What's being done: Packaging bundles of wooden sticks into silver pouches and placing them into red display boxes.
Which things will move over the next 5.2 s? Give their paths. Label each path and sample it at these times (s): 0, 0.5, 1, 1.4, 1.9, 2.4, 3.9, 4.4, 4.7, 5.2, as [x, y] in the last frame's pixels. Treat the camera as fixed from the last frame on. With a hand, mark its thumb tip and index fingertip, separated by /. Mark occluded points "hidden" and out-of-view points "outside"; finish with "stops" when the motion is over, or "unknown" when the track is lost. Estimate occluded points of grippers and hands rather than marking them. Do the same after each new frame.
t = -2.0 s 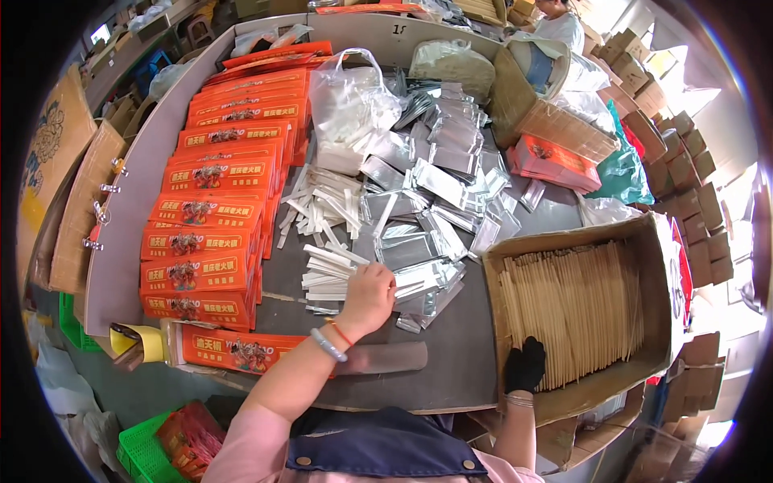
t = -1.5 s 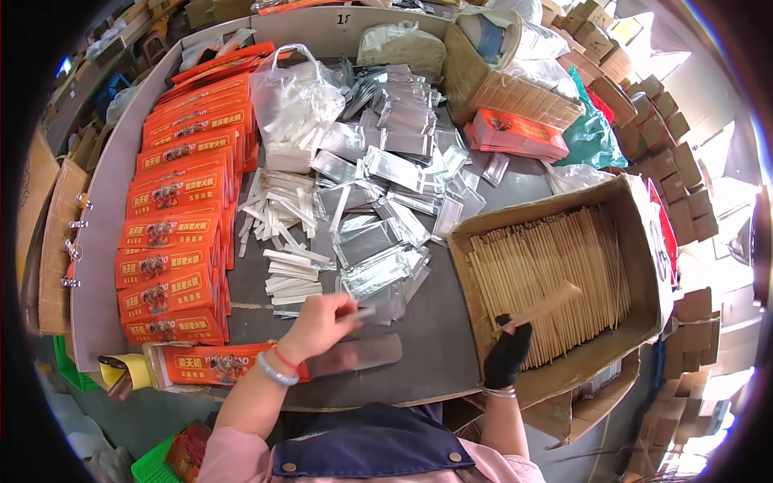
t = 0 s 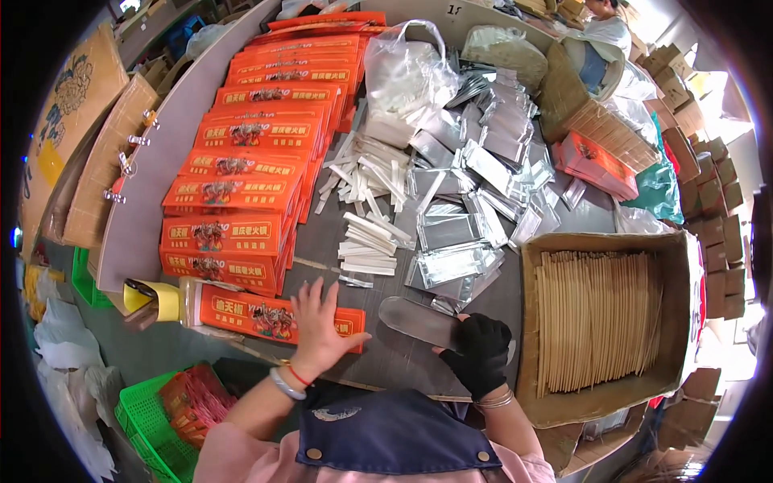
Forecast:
flat metal guide strip: [444, 328] [403, 336] [407, 337] [407, 337] [407, 337] [407, 337] [399, 335] [410, 337] stops
red printed chopstick sleeve: [280, 319] [285, 316] [279, 319] [279, 319] [279, 319] [292, 322] [223, 244] stops
pair of wooden chopsticks: hidden hidden hidden hidden [561, 315] [427, 338] hidden hidden hidden hidden
silver pouch with wrapped toothpick: hidden hidden [446, 265] [446, 265] [454, 290] [404, 340] hidden hidden hidden hidden
silver pouch with wrapped toothpick: hidden hidden hidden hidden hidden hidden [438, 281] [440, 282] [442, 279] [400, 339]
left hand: [359, 328]/[332, 280] [365, 324]/[345, 281] [390, 268]/[387, 265] [420, 270]/[412, 267] [437, 298]/[431, 283] [378, 357]/[383, 317] [375, 322]/[359, 280] [420, 286]/[425, 269] [423, 304]/[422, 290] [378, 359]/[382, 318]
right hand: [439, 350]/[462, 321] [382, 353]/[394, 317] [538, 349]/[546, 353] [538, 352]/[544, 352] [544, 339]/[543, 330] [440, 347]/[438, 333] [386, 355]/[398, 321] [538, 350]/[548, 351] [552, 348]/[554, 346] [435, 348]/[432, 335]

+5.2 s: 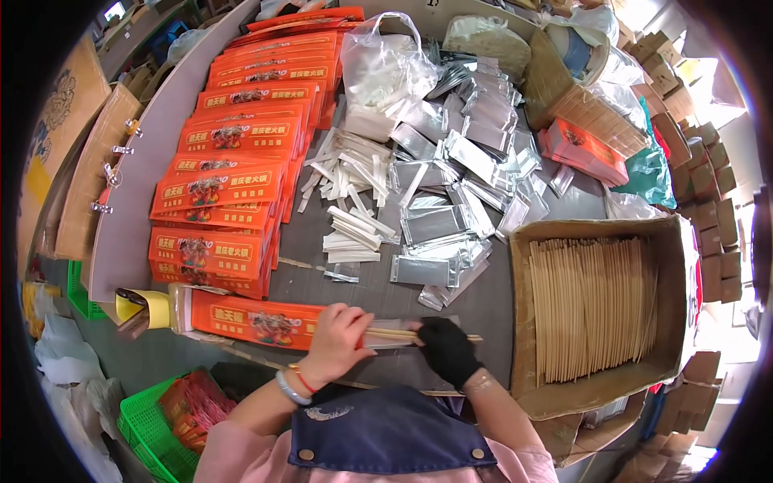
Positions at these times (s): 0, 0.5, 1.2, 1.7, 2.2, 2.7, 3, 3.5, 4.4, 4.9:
flat metal guide strip: [399, 334] [400, 331] [428, 335] [396, 334] [396, 334] [396, 334] [396, 334] [406, 332] [395, 334] [397, 335]
red printed chopstick sleeve: [277, 324] [283, 326] [202, 252] [202, 252] [202, 252] [202, 252] [202, 252] [202, 252] hidden hidden
red printed chopstick sleeve: hidden hidden [267, 323] [267, 323] [267, 323] [267, 323] [278, 325] [288, 329] [205, 250] [205, 250]
pair of wooden chopsticks: hidden hidden hidden hidden hidden [435, 312] [415, 331] hidden hidden hidden
silver pouch with wrapped toothpick: [423, 272] [423, 272] [423, 272] [423, 272] [424, 273] [398, 331] [390, 335] hidden hidden hidden
left hand: [367, 357]/[367, 315] [365, 342]/[376, 324] [353, 332]/[321, 285] [351, 270]/[348, 255] [407, 277]/[406, 262] [379, 346]/[377, 325] [366, 357]/[368, 317] [365, 351]/[382, 330] [351, 331]/[323, 284] [357, 262]/[357, 258]
right hand: [424, 342]/[420, 330] [387, 351]/[401, 314] [427, 357]/[441, 320] [486, 326]/[502, 309] [532, 340]/[541, 341] [494, 337]/[495, 323] [430, 337]/[429, 328] [400, 348]/[407, 316] [372, 357]/[378, 320] [537, 337]/[549, 335]

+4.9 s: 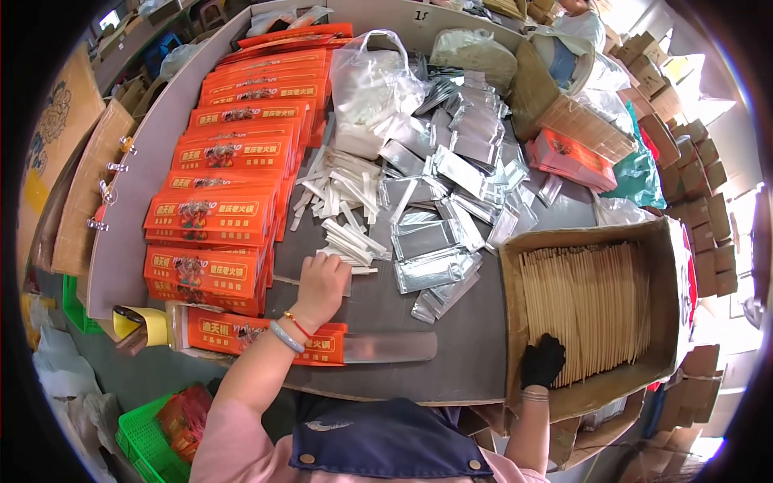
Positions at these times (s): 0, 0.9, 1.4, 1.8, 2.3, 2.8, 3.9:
flat metal guide strip: [388, 348] [388, 348] [388, 348] [401, 342] [424, 339] [382, 346] [389, 344]
red printed chopstick sleeve: [262, 338] [262, 338] [277, 342] [278, 341] [199, 271] stops
red printed chopstick sleeve: hidden hidden hidden hidden [261, 340] [265, 337] [200, 217]
silver pouch with wrapped toothpick: hidden [403, 329] [382, 349] hidden hidden hidden hidden
left hand: [349, 278]/[349, 275] [387, 333]/[383, 320] [365, 369]/[367, 329] [366, 356]/[382, 335] [337, 336]/[306, 292] [346, 332]/[327, 292] [389, 314]/[379, 309]
right hand: [530, 345]/[541, 343] [524, 348]/[530, 340] [421, 350]/[420, 338] [386, 362]/[400, 330] [420, 361]/[441, 328] [366, 363]/[375, 326] [533, 336]/[537, 329]

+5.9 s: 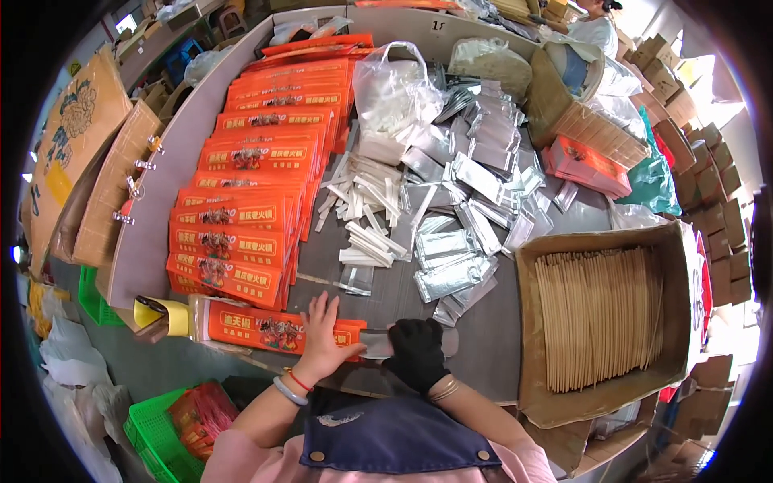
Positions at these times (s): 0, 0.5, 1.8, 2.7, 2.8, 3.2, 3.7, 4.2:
flat metal guide strip: [401, 343] [424, 341] [424, 341] [424, 341] [424, 341] [424, 341] [441, 336] [390, 337]
red printed chopstick sleeve: [284, 333] [282, 331] [282, 331] [282, 331] [291, 336] [298, 334] [224, 249] [224, 249]
pair of wooden chopsticks: hidden hidden [566, 308] [425, 334] [420, 347] hidden hidden hidden
silver pouch with wrapped toothpick: hidden hidden [420, 205] [404, 342] [400, 348] hidden hidden hidden
left hand: [362, 343]/[337, 300] [355, 273]/[353, 271] [426, 247]/[423, 241] [376, 354]/[371, 321] [372, 367]/[374, 329] [388, 352]/[399, 323] [331, 306]/[320, 271] [360, 348]/[326, 297]
right hand: [390, 366]/[402, 331] [541, 344]/[552, 342] [546, 335]/[543, 330] [467, 352]/[463, 337] [449, 356]/[448, 346] [401, 355]/[409, 334] [436, 358]/[454, 326] [385, 361]/[396, 329]

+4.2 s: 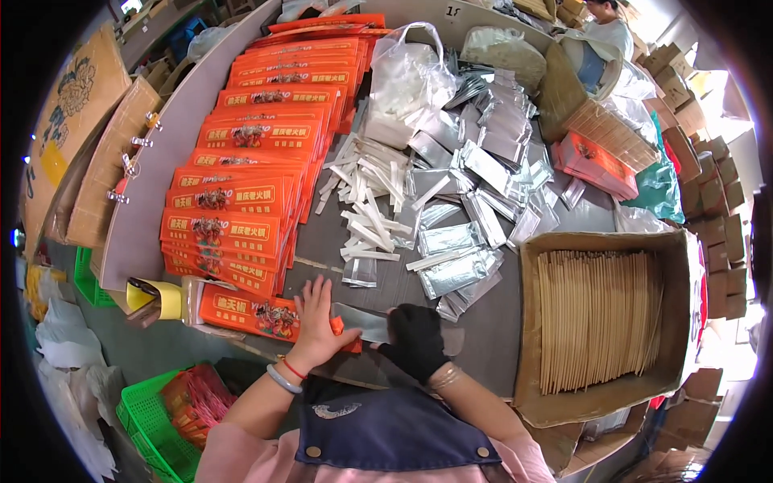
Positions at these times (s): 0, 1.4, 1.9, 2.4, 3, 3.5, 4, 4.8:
flat metal guide strip: [393, 330] [436, 340] [436, 340] [436, 340] [436, 340] [413, 346] [428, 338] [410, 339]
red printed chopstick sleeve: [278, 318] [279, 320] [279, 320] [279, 320] [301, 319] [275, 312] [221, 216] [221, 216]
silver pouch with wrapped toothpick: hidden [444, 239] [445, 239] [405, 341] hidden hidden hidden hidden
left hand: [358, 336]/[325, 281] [415, 266]/[412, 261] [433, 248]/[430, 234] [375, 348]/[375, 318] [382, 347]/[391, 312] [361, 335]/[367, 330] [362, 332]/[328, 284] [432, 271]/[423, 264]
right hand: [383, 351]/[396, 318] [536, 338]/[547, 338] [542, 347]/[547, 348] [472, 351]/[467, 338] [412, 342]/[419, 327] [412, 354]/[431, 325] [425, 356]/[446, 327] [536, 346]/[547, 346]

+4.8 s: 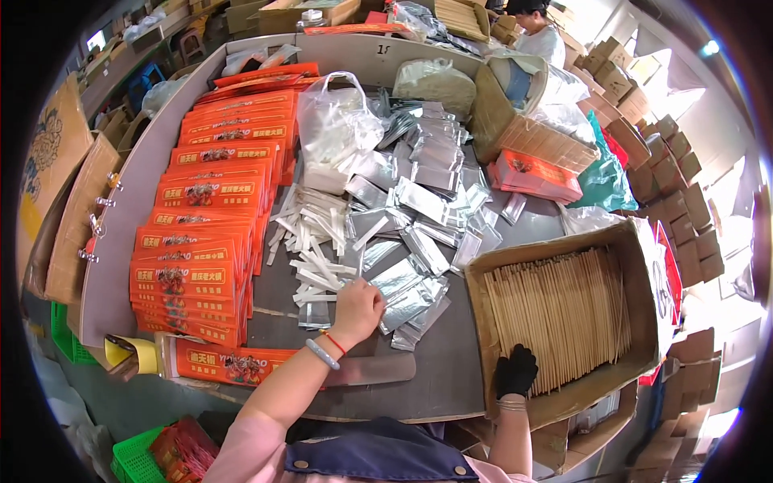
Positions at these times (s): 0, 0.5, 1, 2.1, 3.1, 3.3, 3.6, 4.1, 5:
flat metal guide strip: [368, 369] [368, 369] [368, 369] [391, 367] [371, 370] stops
red printed chopstick sleeve: [246, 366] [246, 366] [257, 366] [183, 261] stops
silver pouch with wrapped toothpick: [393, 280] [397, 276] [369, 373] hidden hidden hidden hidden hidden hidden
white wrapped toothpick: hidden hidden hidden hidden [334, 302] [339, 310] [346, 315] [352, 319] [352, 325]
left hand: [386, 304]/[376, 299] [380, 304]/[371, 293] [337, 394]/[335, 359] [325, 369]/[293, 330] [324, 304]/[324, 302] [327, 312]/[329, 309] [333, 316]/[335, 314] [338, 320]/[340, 319] [339, 326]/[342, 324]
right hand: [503, 358]/[514, 356] [512, 355]/[518, 351] [407, 378]/[402, 368] [392, 385]/[407, 353] [522, 336]/[526, 335] [524, 335]/[525, 338] [523, 334]/[525, 337] [517, 337]/[520, 341] [516, 339]/[523, 337]

